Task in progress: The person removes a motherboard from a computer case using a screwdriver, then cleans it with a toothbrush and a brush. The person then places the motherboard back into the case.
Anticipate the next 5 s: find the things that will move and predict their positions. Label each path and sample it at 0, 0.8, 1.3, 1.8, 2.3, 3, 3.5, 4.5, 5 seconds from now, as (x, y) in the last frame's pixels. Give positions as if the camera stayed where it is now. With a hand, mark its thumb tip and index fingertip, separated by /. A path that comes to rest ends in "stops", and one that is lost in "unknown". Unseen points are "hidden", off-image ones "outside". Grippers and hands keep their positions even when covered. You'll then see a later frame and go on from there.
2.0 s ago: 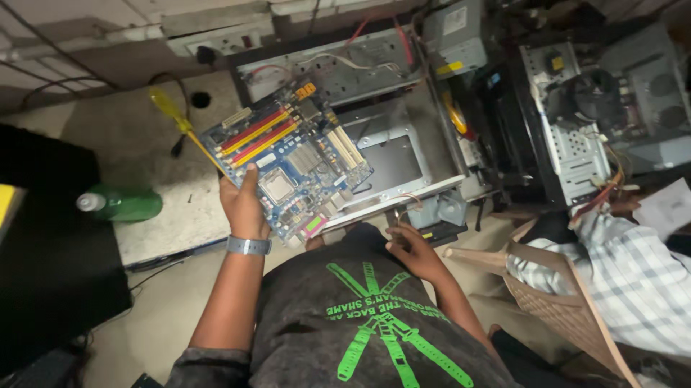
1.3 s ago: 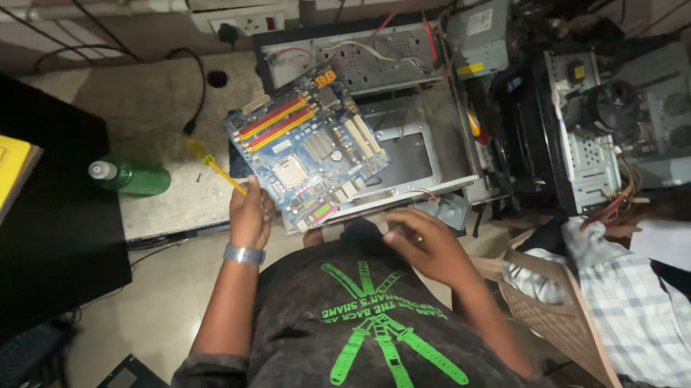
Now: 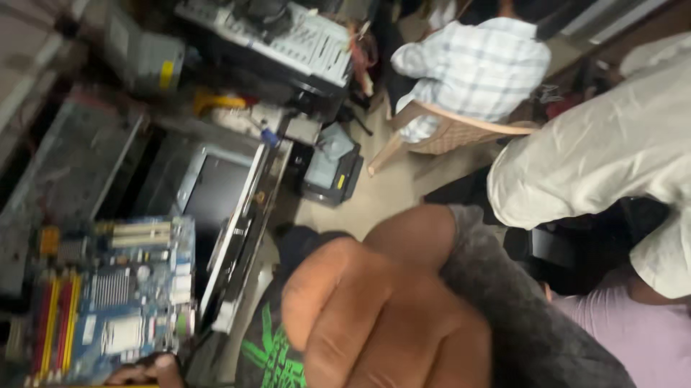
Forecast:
long yellow screwdriver: hidden hidden (227, 211) (390, 243) (459, 259) (460, 267) (453, 261) stops
left hand: (170, 350)/(161, 353) (221, 294)/(214, 287) (275, 279)/(267, 268) (337, 282)/(337, 268) (400, 272)/(401, 265) (397, 270)/(399, 272) (394, 276)/(385, 273) stops
right hand: (392, 365)/(408, 370) (370, 239)/(382, 240) (394, 249)/(400, 252) (454, 218)/(439, 218) (516, 261)/(510, 244) (521, 263)/(512, 252) (514, 254)/(506, 245) (510, 252)/(502, 245) (500, 258)/(498, 239)

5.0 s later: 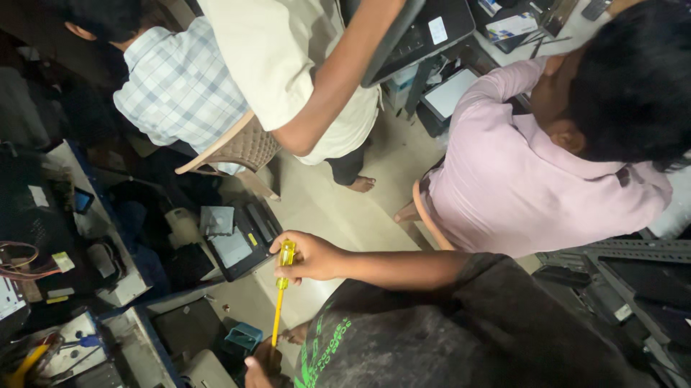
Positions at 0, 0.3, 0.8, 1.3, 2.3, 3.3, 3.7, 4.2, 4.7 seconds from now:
long yellow screwdriver: (281, 292) (281, 297) (279, 299) (255, 336) outside outside outside outside outside
left hand: (251, 355)/(275, 331) (249, 358)/(271, 330) (255, 363)/(274, 336) (249, 385)/(236, 377) outside outside outside outside outside
right hand: (279, 277)/(274, 254) (282, 281)/(275, 260) (278, 275)/(276, 267) (261, 319)/(260, 308) outside outside outside outside outside

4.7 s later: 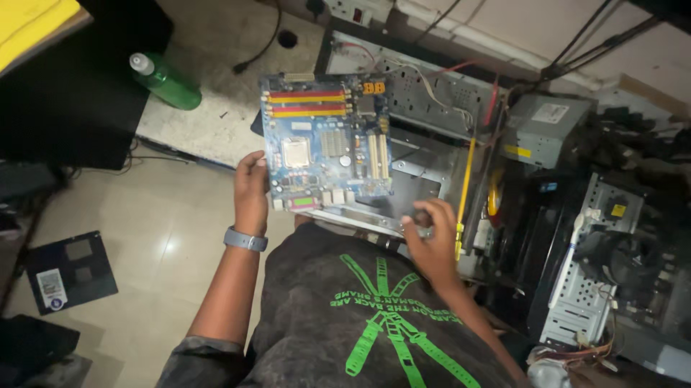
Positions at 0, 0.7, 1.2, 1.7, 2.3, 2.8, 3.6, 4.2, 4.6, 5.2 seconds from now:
blue motherboard: (325, 141) (324, 141) (323, 142) (339, 113) (271, 172) (244, 176) (213, 205) (214, 207) (214, 209) (203, 196)
left hand: (261, 161)/(262, 152) (281, 156)/(285, 148) (285, 155)/(289, 138) (249, 144)/(260, 95) (250, 73)/(296, 36) (254, 56)/(311, 32) (131, 53)/(216, 32) (142, 57)/(226, 38) (155, 57)/(237, 37) (148, 72)/(240, 60)
right hand: (407, 218)/(417, 203) (378, 175)/(394, 167) (379, 176)/(396, 164) (409, 179)/(449, 164) (347, 223)/(370, 229) (291, 271)/(276, 270) (317, 264)/(309, 261) (308, 263)/(307, 259) (308, 262)/(308, 257) (307, 250)/(314, 242)

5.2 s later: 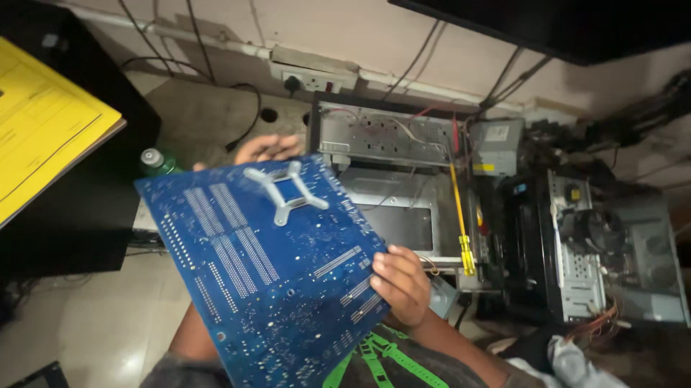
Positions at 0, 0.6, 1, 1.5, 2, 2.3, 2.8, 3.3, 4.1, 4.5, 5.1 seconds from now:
blue motherboard: (270, 259) (384, 203) (379, 196) (400, 195) (390, 193) (390, 192) (389, 191) (388, 193) (359, 203) stops
left hand: (198, 162)/(275, 138) (287, 193)/(303, 191) (302, 184)/(329, 172) (280, 164)/(271, 156) (292, 174)/(264, 161) (294, 174)/(264, 158) (289, 186)/(259, 164) (288, 196)/(274, 182) (301, 233)/(299, 220) (308, 237)/(303, 222) (311, 238)/(303, 224)
right hand: (366, 288)/(374, 277) (418, 251)/(430, 237) (431, 230)/(420, 222) (448, 226)/(428, 215) (442, 221)/(423, 211) (441, 220)/(422, 210) (441, 219)/(421, 209) (440, 220)/(421, 211) (411, 215)/(397, 216) (410, 211)/(397, 213) (394, 215)/(392, 212)

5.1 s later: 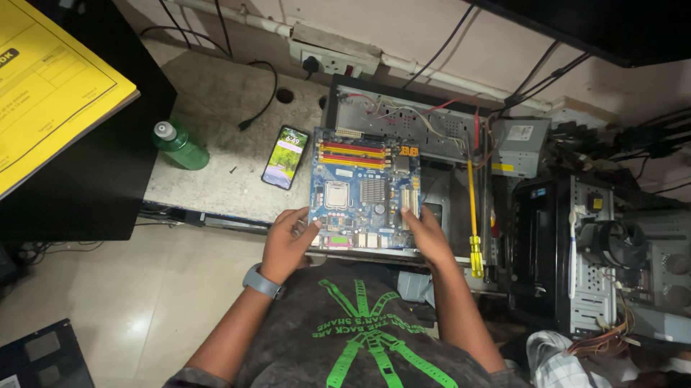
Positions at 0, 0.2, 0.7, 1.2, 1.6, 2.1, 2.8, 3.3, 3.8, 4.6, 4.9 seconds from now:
left hand: (318, 226)/(311, 210) (319, 226)/(312, 210) (319, 219)/(299, 197) (330, 234)/(308, 217) (344, 256)/(328, 240) (378, 258)/(371, 244) (436, 257)/(434, 245) (379, 255)/(378, 244) (312, 225)/(304, 213) (311, 207)/(309, 196) (318, 215)/(319, 207)
right hand: (405, 209)/(402, 205) (402, 211)/(406, 204) (406, 237)/(415, 209) outside/(523, 378) outside outside outside (463, 251)/(461, 247) (424, 229)/(425, 220) (401, 224)/(406, 218) (401, 224)/(406, 218)

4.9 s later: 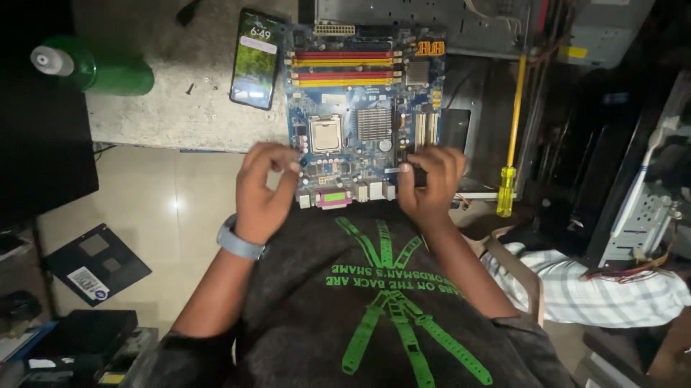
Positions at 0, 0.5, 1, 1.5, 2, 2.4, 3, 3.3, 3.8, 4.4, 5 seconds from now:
left hand: (295, 167)/(294, 157) (298, 177)/(303, 166) (296, 176)/(301, 168) (300, 178)/(303, 166) (299, 183)/(304, 172) (293, 196)/(297, 182) (311, 210)/(307, 190) (332, 216)/(331, 193) (335, 216)/(335, 195) (380, 204)/(378, 145) (377, 199)/(364, 144)
right hand: (406, 164)/(413, 158) (389, 181)/(402, 173) (388, 187)/(398, 183) (401, 194)/(397, 178) (387, 199)/(392, 184) (389, 200)/(392, 184) (387, 201)/(393, 184) (389, 202)/(392, 184) (388, 202)/(392, 183) (388, 185)/(412, 148) (400, 155)/(448, 114)

